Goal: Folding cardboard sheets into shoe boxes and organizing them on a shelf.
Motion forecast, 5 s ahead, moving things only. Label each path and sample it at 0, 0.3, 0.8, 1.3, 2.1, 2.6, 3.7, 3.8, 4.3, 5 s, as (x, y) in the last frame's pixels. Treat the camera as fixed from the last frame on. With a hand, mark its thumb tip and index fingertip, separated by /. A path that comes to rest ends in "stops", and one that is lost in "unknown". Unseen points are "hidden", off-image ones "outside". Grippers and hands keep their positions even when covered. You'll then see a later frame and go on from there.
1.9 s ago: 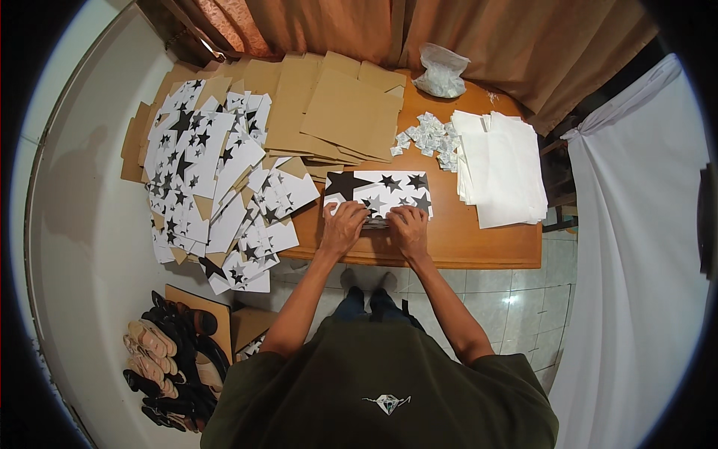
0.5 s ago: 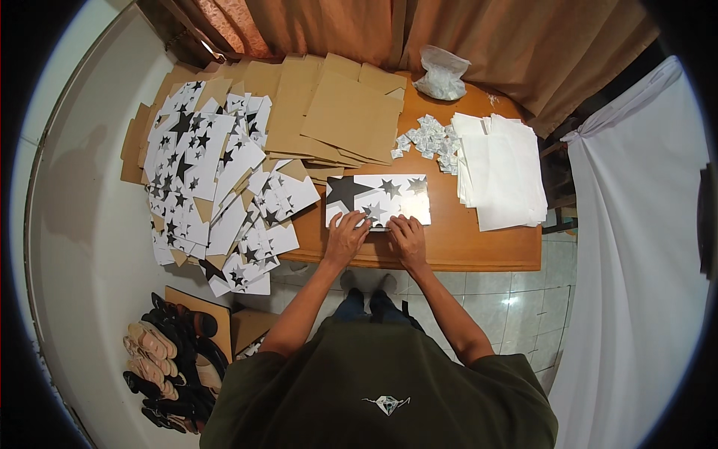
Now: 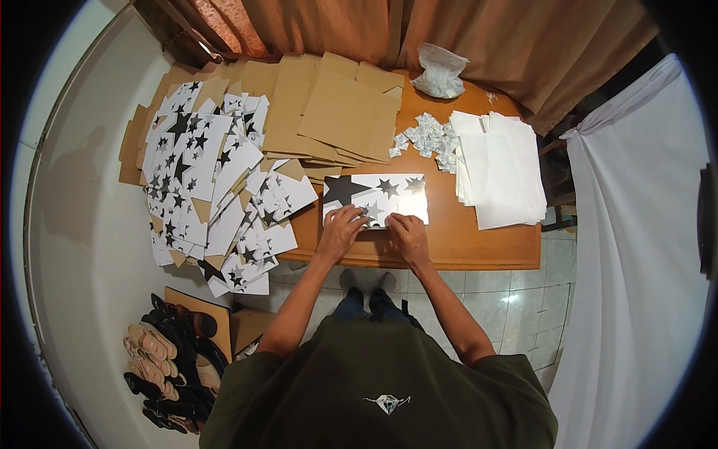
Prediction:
star-patterned shoe box: (375, 201) (374, 201) (374, 201) (375, 200) (375, 201) (377, 196) (413, 141) (409, 136) (253, 234) outside
left hand: (360, 227)/(365, 220) (358, 230)/(360, 225) (367, 231)/(368, 222) (368, 228)/(367, 224) (357, 236)/(357, 214) (347, 220)/(337, 201) (422, 219)/(380, 167) (423, 219)/(370, 163) (298, 315)/(218, 289) outside
right hand: (392, 230)/(389, 220) (389, 231)/(387, 222) (382, 230)/(386, 223) (384, 230)/(386, 225) (393, 231)/(399, 207) (402, 218)/(419, 198) (464, 170)/(454, 155) (459, 170)/(450, 153) (333, 245)/(314, 193) (194, 445)/(154, 417)

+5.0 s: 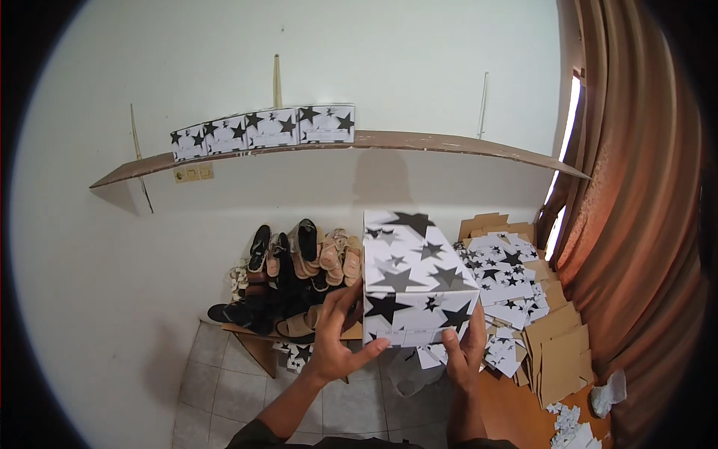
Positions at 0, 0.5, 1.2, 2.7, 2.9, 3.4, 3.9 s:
star-patterned shoe box: (416, 281) (425, 169) (391, 112) (386, 129) (383, 129) (390, 131) (382, 127)
left hand: (389, 342)/(360, 280) (392, 209)/(351, 149) (385, 125)/(367, 103) (376, 152)/(373, 137) (372, 152)/(370, 137) (381, 151)/(379, 137) (373, 151)/(371, 137)
right hand: (447, 329)/(460, 297) (463, 200)/(473, 172) (425, 121)/(433, 109) (386, 150)/(395, 138) (383, 149)/(393, 138) (391, 152)/(401, 140) (384, 155)/(393, 141)

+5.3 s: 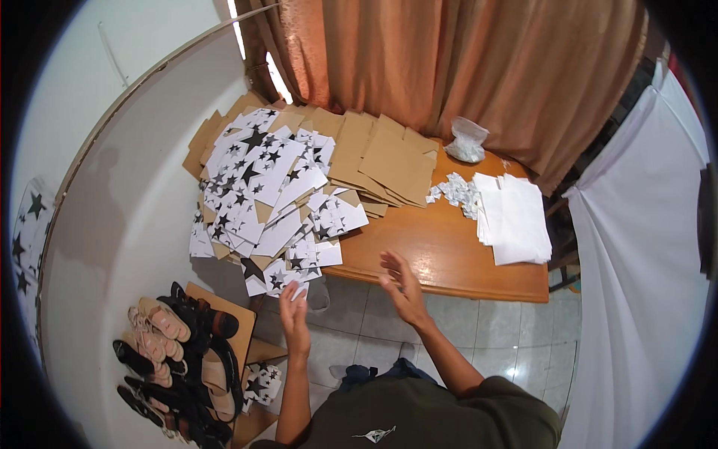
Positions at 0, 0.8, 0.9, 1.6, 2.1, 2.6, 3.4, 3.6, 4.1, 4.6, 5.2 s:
star-patterned cardboard box blank: (261, 171) (261, 171) (261, 171) (258, 172) (256, 169) (262, 139) (431, 166) (463, 180) (484, 187) (476, 164) (480, 170)
left hand: (300, 300)/(290, 283) (325, 266)/(310, 258) (308, 257)/(296, 251) (249, 205)/(230, 200) (272, 198)/(245, 192) (297, 180)/(267, 160) (458, 217)/(414, 183) (477, 221)/(445, 187) (446, 186)/(445, 177) (448, 168)/(449, 159) (407, 171)/(406, 171)
right hand: (380, 280)/(387, 251) (379, 232)/(378, 213) (361, 223)/(360, 204) (294, 186)/(304, 175) (289, 182)/(294, 179) (294, 148)/(299, 144) (460, 179)/(448, 176) (485, 190)/(475, 182) (525, 177)/(522, 169) (490, 186)/(497, 187) (518, 190)/(518, 190)

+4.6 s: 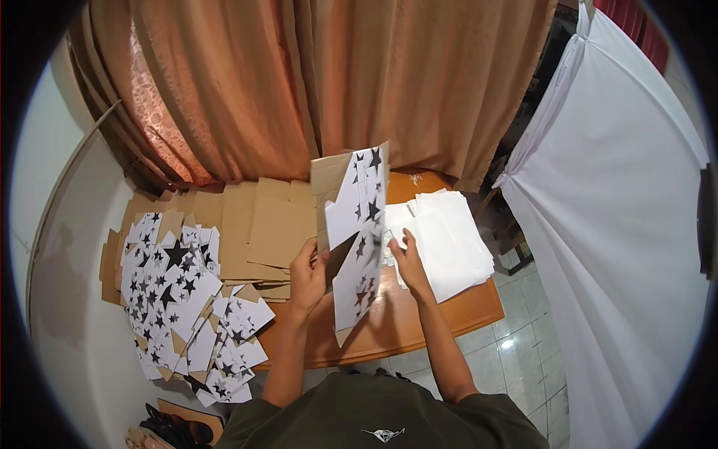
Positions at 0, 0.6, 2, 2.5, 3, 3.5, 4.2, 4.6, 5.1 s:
star-patterned cardboard box blank: (355, 238) (370, 230) (351, 276) (345, 281) (366, 259) (361, 256) (369, 269) (352, 263) (362, 260)
left hand: (323, 252)/(323, 238) (289, 256)/(292, 251) (323, 306)/(304, 289) (321, 307)/(300, 289) (318, 290)/(295, 271) (334, 273)/(320, 237) (324, 288)/(304, 255) (283, 258)/(309, 252) (337, 284)/(326, 250)
right hand: (389, 244)/(403, 230) (427, 234)/(427, 231) (396, 273)/(406, 271) (383, 293)/(388, 274) (410, 299)/(399, 280) (391, 242)/(389, 227) (391, 279)/(382, 241) (384, 304)/(375, 271) (374, 286)/(390, 246)

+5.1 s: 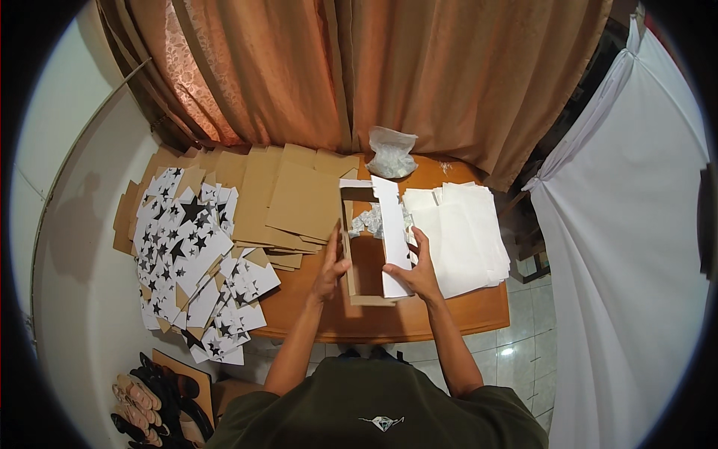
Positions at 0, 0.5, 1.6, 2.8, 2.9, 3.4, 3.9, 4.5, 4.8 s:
star-patterned cardboard box blank: (375, 241) (377, 250) (380, 249) (370, 259) stops
left hand: (346, 261)/(342, 224) (355, 254)/(342, 229) (373, 248)/(354, 218) (353, 232)/(326, 205) (348, 223)/(323, 199) (344, 212)/(318, 197) (369, 241)/(333, 209) (366, 245)/(326, 220) (369, 244)/(325, 217)
right hand: (384, 269)/(409, 230) (381, 277)/(398, 235) (386, 272)/(401, 233) (386, 290)/(388, 243) (387, 292)/(387, 246) (388, 291)/(388, 245) (381, 278)/(386, 241) (375, 282)/(379, 249) (373, 281)/(381, 244)

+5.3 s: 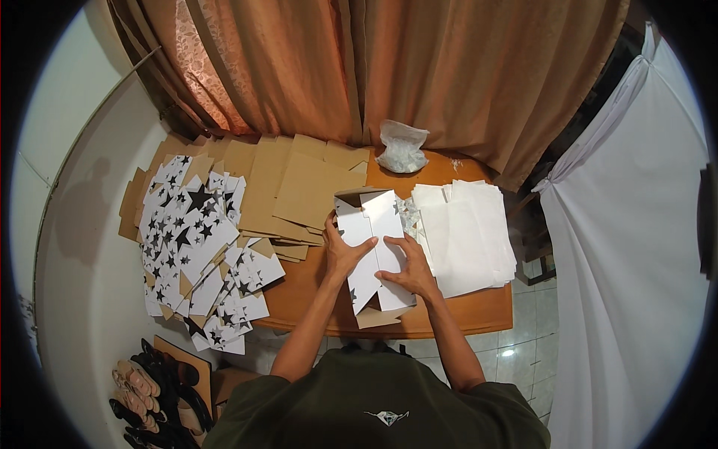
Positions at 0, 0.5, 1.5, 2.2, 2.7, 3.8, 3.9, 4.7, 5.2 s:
star-patterned cardboard box blank: (375, 253) (379, 254) (377, 255) (385, 243) (379, 228) (360, 256) (357, 264) (379, 244) (381, 252)
left hand: (376, 240)/(332, 212) (357, 231)/(342, 212) (357, 237)/(354, 221) (367, 226)/(332, 197) (374, 230)/(341, 207) (366, 262)/(372, 211) (366, 270)/(378, 218) (385, 236)/(363, 195) (385, 240)/(361, 201)
right hand: (379, 277)/(388, 240) (390, 276)/(393, 241) (394, 273)/(392, 241) (395, 264)/(401, 228) (404, 245)/(416, 212) (413, 267)/(418, 246) (410, 272)/(413, 250) (402, 258)/(408, 224) (413, 250)/(412, 227)

